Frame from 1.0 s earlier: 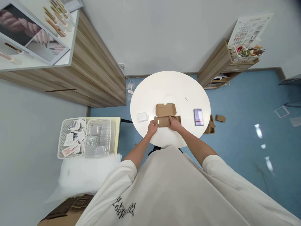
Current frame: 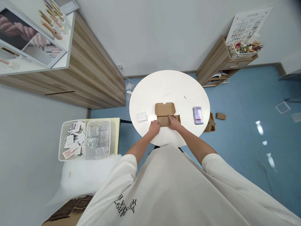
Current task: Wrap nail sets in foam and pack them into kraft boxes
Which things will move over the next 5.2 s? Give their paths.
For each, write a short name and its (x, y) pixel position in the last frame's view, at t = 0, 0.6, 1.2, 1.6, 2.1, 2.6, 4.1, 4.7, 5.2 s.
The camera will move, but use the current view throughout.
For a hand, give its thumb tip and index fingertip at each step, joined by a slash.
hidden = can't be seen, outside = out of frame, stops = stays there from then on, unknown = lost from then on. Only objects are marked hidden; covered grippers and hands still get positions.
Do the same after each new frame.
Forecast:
white foam-wrapped nail set: (142, 117) (142, 117) (142, 117) (142, 117) (142, 117) (142, 117) (142, 117) (142, 117) (153, 118)
left hand: (159, 128)/(160, 125) (161, 128)/(162, 117) (162, 129)/(162, 117) (161, 129)/(162, 117) (159, 128)/(162, 116) (159, 128)/(163, 117) (152, 124)/(153, 117) (143, 118)/(138, 118) (152, 119)/(151, 117)
right hand: (168, 126)/(169, 114) (169, 125)/(170, 115) (178, 123)/(180, 116) (173, 122)/(175, 115) (174, 123)/(172, 120) (174, 125)/(173, 122) (172, 127)/(171, 117) stops

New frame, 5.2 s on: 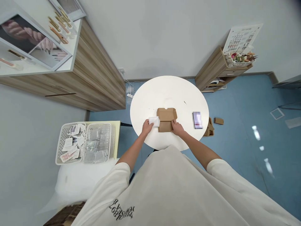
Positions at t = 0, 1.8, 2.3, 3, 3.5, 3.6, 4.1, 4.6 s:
kraft cardboard box: (166, 120) (167, 121) (167, 120) (167, 126) (167, 127) (167, 127) (166, 126) (167, 121)
white foam-wrapped nail set: (154, 122) (167, 127) (167, 127) (167, 127) hidden hidden hidden hidden
right hand: (173, 131)/(171, 121) (175, 118)/(175, 116) (179, 114)/(175, 117) (178, 119)/(174, 121) (174, 131)/(174, 127) (174, 132)/(173, 128) (173, 133)/(172, 125) (175, 123)/(175, 118)

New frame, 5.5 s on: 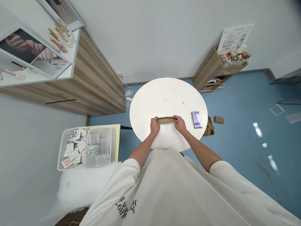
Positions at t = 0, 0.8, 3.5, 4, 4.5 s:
kraft cardboard box: (166, 120) (166, 120) (175, 123) (192, 122) (210, 120)
left hand: (158, 122)/(158, 117) (158, 123)/(159, 117) (180, 133)/(180, 128) unknown
right hand: (175, 121)/(173, 116) (176, 121)/(173, 116) (191, 134)/(190, 129) unknown

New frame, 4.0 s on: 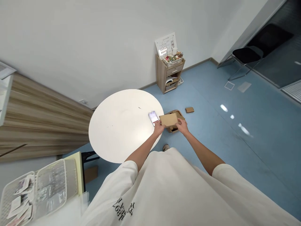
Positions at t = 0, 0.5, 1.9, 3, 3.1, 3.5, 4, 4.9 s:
kraft cardboard box: (162, 121) (175, 114) (177, 111) stops
clear plastic nail case: hidden hidden hidden hidden hidden hidden (49, 209) (49, 203)

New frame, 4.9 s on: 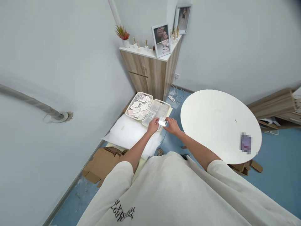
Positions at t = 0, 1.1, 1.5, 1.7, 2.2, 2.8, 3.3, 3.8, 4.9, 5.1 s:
clear plastic nail case: (162, 123) (214, 134) stops
left hand: (157, 123)/(160, 119) (215, 137)/(214, 133) (213, 134)/(213, 130) (216, 133)/(218, 129) (215, 136)/(214, 132) (215, 136)/(214, 132) (215, 131)/(214, 129) (215, 130)/(215, 129) (215, 131)/(214, 129) (213, 134)/(212, 130)
right hand: (165, 127)/(165, 122) (220, 139)/(217, 134) (223, 141)/(221, 137) (222, 142)/(219, 140) (218, 138)/(217, 135) (219, 139)/(218, 136) (225, 134)/(221, 133) stops

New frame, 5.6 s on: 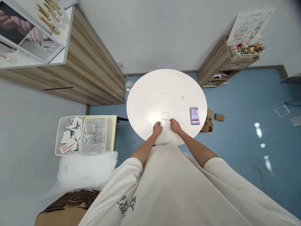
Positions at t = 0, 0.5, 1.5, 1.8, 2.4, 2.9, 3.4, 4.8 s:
card of pink press-on nails: hidden hidden hidden hidden hidden hidden (65, 136) (146, 121)
left hand: (161, 128)/(161, 123) (164, 129)/(163, 124) (144, 134)/(144, 131) (124, 139)/(124, 135) (71, 145)/(72, 141) (76, 135)/(71, 136) (77, 135)/(71, 134) (141, 120)/(144, 121)
right hand: (172, 123)/(169, 120) (170, 128)/(168, 125) (165, 131)/(162, 129) (149, 131)/(146, 130) (91, 139)/(89, 138) (80, 138)/(78, 138) (80, 137)/(78, 137) (148, 123)/(149, 123)

